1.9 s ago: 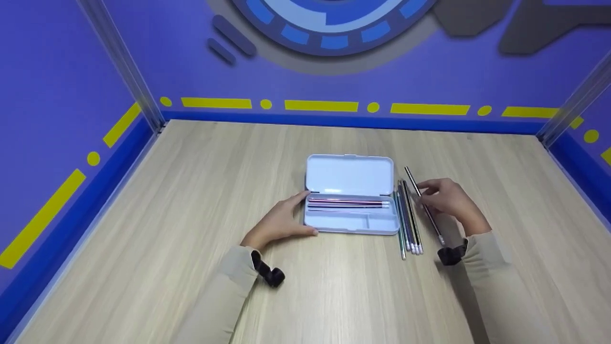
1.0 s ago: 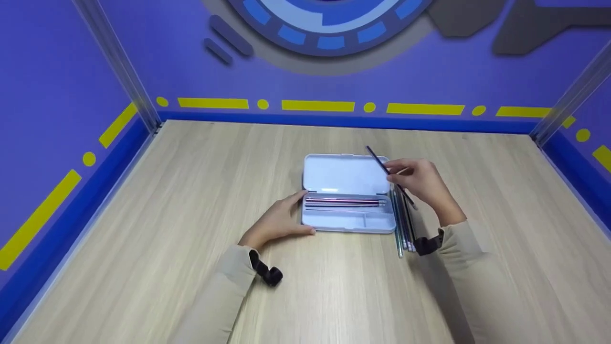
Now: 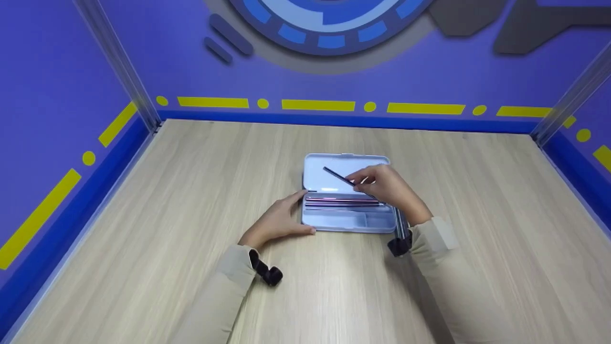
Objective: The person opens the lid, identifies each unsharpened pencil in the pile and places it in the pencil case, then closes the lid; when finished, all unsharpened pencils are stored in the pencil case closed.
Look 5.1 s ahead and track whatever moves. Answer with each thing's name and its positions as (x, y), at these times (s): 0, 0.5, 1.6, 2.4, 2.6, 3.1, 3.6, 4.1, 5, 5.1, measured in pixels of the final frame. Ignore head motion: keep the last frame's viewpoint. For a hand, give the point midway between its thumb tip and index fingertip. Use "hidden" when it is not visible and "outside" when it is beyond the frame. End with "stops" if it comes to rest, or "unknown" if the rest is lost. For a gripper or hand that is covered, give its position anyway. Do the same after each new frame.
dark unsharpened pencil: (355, 185) (344, 201) (346, 210) stops
black unsharpened pencil: (409, 215) (409, 215) (409, 215) (409, 215) (409, 215) (411, 214) (418, 212) (418, 207) (398, 175) (395, 174)
right hand: (354, 189) (350, 195) (377, 192) (403, 195) (407, 199) (411, 207) (413, 207) (415, 202) (401, 176) (397, 175)

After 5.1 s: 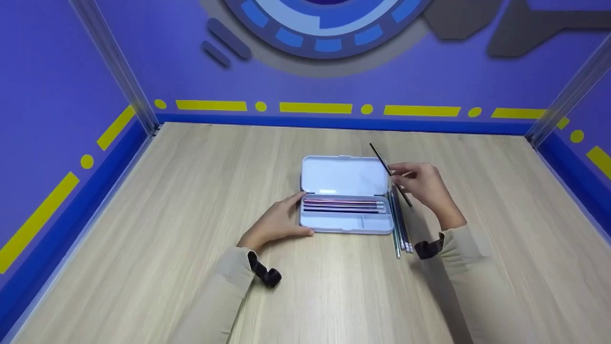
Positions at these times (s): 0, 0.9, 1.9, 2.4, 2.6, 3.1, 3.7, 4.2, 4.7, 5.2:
black unsharpened pencil: (391, 176) (356, 182) (343, 205) (343, 205) (343, 205) (343, 205) hidden hidden hidden hidden
yellow unsharpened pencil: (403, 217) (403, 217) (403, 217) (403, 217) (403, 217) (403, 217) (403, 216) (408, 214) (413, 212) (411, 204)
right hand: (394, 177) (359, 186) (353, 197) (372, 195) (382, 195) (398, 198) (404, 207) (406, 208) (408, 206) (410, 199)

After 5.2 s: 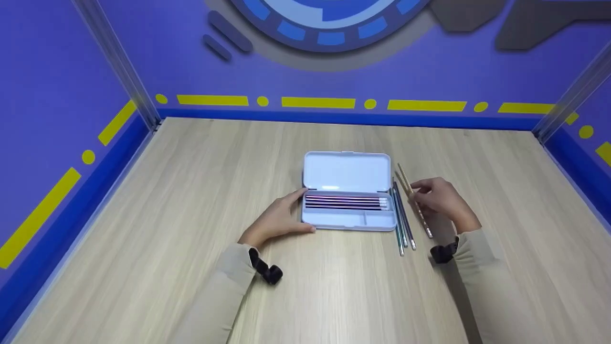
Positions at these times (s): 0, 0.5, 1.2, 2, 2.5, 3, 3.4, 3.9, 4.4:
yellow unsharpened pencil: (414, 201) (412, 185) (390, 167) (359, 173) (350, 186) (346, 193) (345, 208) stops
right hand: (414, 195) (413, 181) (393, 169) (363, 177) (353, 190) (351, 197) (357, 196) (370, 177) (377, 160)

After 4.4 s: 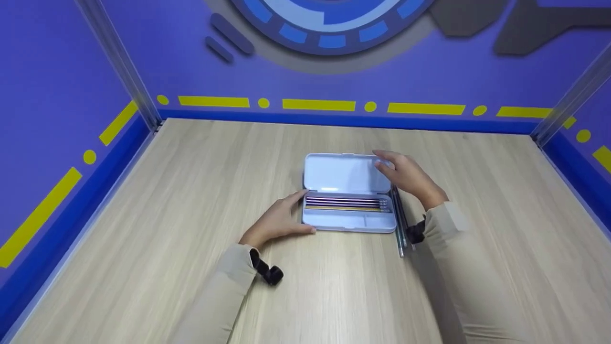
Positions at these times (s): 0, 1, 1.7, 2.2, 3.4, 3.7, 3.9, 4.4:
pale blue hinged pencil case: (348, 192) (349, 191) (350, 196) (349, 201) (348, 209) stops
right hand: (377, 162) (374, 163) (377, 170) (376, 182) (361, 220) stops

